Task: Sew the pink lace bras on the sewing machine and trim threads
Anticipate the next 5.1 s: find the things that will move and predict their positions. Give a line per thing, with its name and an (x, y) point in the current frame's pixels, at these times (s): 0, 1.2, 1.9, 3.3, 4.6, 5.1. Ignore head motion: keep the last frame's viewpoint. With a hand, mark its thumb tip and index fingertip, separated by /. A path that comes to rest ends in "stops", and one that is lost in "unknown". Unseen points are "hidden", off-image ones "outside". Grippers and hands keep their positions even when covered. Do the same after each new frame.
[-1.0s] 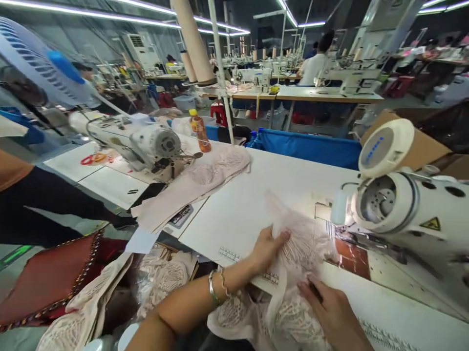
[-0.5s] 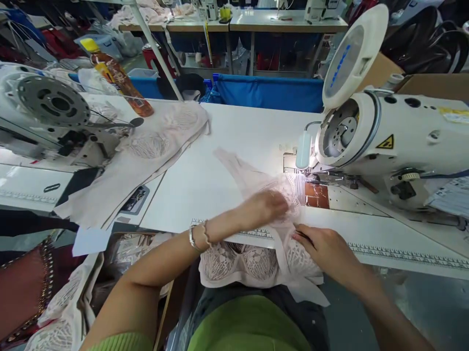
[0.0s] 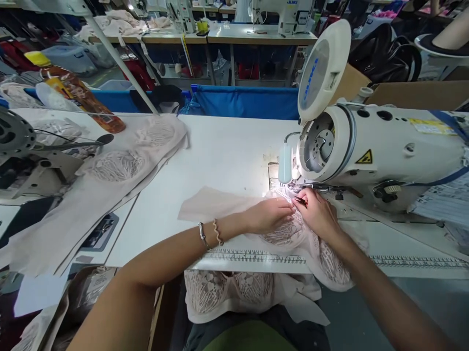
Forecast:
pink lace bra: (300, 232) (299, 239) (301, 239) (293, 224) (292, 213) (293, 211)
small dark thread snips: (300, 201) (296, 212) (301, 213) (308, 220) (309, 209) (317, 224)
left hand: (292, 218)/(292, 220) (294, 219)/(291, 197) (290, 220)/(293, 211) (290, 215)/(291, 213) (291, 213)/(288, 202) (290, 211)/(288, 203)
right hand: (299, 200)/(300, 201) (303, 207)/(291, 197) (303, 206)/(296, 203) (317, 220)/(296, 199) (311, 205)/(295, 198) (324, 214)/(301, 208)

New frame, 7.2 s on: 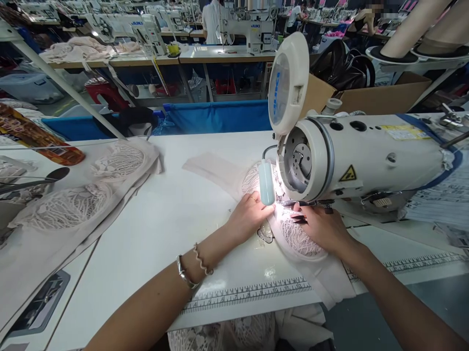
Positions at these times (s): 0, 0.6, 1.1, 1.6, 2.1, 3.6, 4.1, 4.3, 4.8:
pink lace bra: (278, 214) (280, 212) (280, 215) (279, 216) (275, 215) (260, 211) (260, 208) (258, 206) (255, 199)
small dark thread snips: (299, 219) (304, 211) (300, 223) (299, 225) (296, 225) (301, 234) stops
left hand: (262, 208)/(269, 211) (292, 238)/(278, 218) (274, 231)/(280, 213) (268, 218)/(278, 211) (266, 214)/(277, 209) (268, 211)/(270, 221) (267, 211)/(270, 218) (266, 212)/(272, 218) (271, 214)/(272, 215)
right hand: (303, 217)/(295, 211) (296, 206)/(294, 209) (310, 220)/(286, 210) (309, 222)/(283, 209) (307, 223)/(283, 210) (304, 218)/(281, 216) (301, 220)/(280, 218) (303, 220)/(282, 218) (306, 221)/(281, 216)

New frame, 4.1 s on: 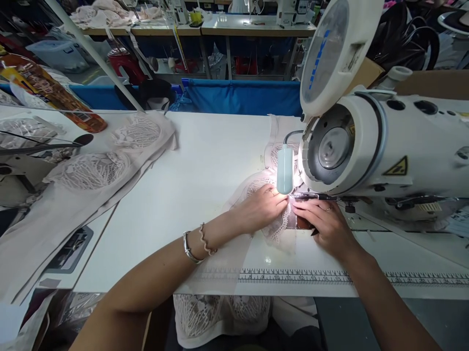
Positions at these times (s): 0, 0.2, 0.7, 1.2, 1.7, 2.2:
pink lace bra: (271, 197) (269, 194) (268, 187) (265, 182) (265, 181) (258, 175)
left hand: (279, 200)/(281, 208) (277, 201)/(282, 209) (282, 204)/(282, 206) (289, 216)/(287, 221) (282, 213)/(290, 213) (276, 198)/(289, 200)
right hand: (314, 215)/(292, 210) (315, 215)/(293, 209) (319, 217)/(293, 208) (314, 214)/(291, 206) (314, 212)/(298, 215) (325, 220)/(300, 213)

